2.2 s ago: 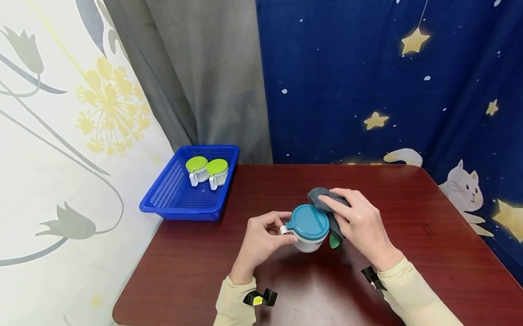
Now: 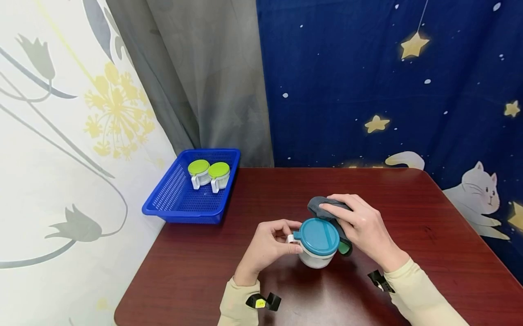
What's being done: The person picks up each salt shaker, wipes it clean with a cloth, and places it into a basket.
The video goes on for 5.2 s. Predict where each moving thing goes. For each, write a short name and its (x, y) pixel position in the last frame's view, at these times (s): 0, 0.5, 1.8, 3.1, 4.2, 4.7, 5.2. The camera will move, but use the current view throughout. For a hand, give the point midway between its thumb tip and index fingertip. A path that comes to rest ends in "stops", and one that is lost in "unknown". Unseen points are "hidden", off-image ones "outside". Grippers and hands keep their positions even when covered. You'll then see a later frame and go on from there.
salt shaker with teal lid: (318, 243) (316, 242) (294, 217) (300, 221) (307, 222) (302, 223) (302, 222)
dark gray cloth: (333, 217) (333, 225) (331, 222) (321, 226) (329, 223) (317, 229) (319, 227)
left hand: (292, 246) (288, 245) (278, 227) (290, 231) (292, 235) stops
right hand: (323, 211) (317, 219) (327, 213) (311, 222) (319, 215) (304, 225) (310, 220)

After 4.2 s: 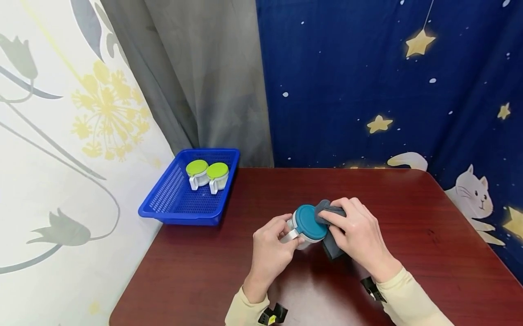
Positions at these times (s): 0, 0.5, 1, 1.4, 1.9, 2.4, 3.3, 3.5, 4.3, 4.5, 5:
dark gray cloth: (330, 228) (318, 234) (320, 232) (331, 228) (335, 228) (322, 235) (333, 232) (334, 231) (320, 236) (319, 236) (322, 230)
right hand: (321, 219) (305, 230) (311, 224) (321, 219) (323, 219) (310, 231) (321, 220) (323, 218) (308, 231) (307, 229) (311, 219)

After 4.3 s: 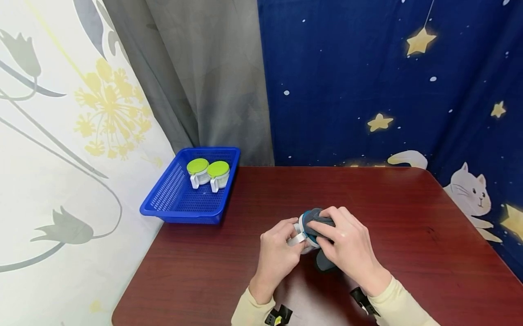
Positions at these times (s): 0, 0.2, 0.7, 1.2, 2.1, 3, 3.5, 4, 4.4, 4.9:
salt shaker with teal lid: (306, 231) (303, 232) (309, 234) (309, 229) (286, 209) (219, 182) (200, 183) (199, 189) (199, 187) (200, 191)
dark gray cloth: (322, 235) (320, 234) (324, 229) (333, 235) (328, 242) (354, 233) (376, 229) (396, 226) (409, 228) (418, 235)
left hand: (296, 243) (296, 243) (297, 245) (295, 240) (269, 220) (204, 188) (188, 187) (186, 191) (188, 189) (188, 194)
right hand: (310, 229) (308, 228) (312, 217) (321, 216) (325, 224) (350, 217) (374, 211) (395, 204) (409, 205) (418, 213)

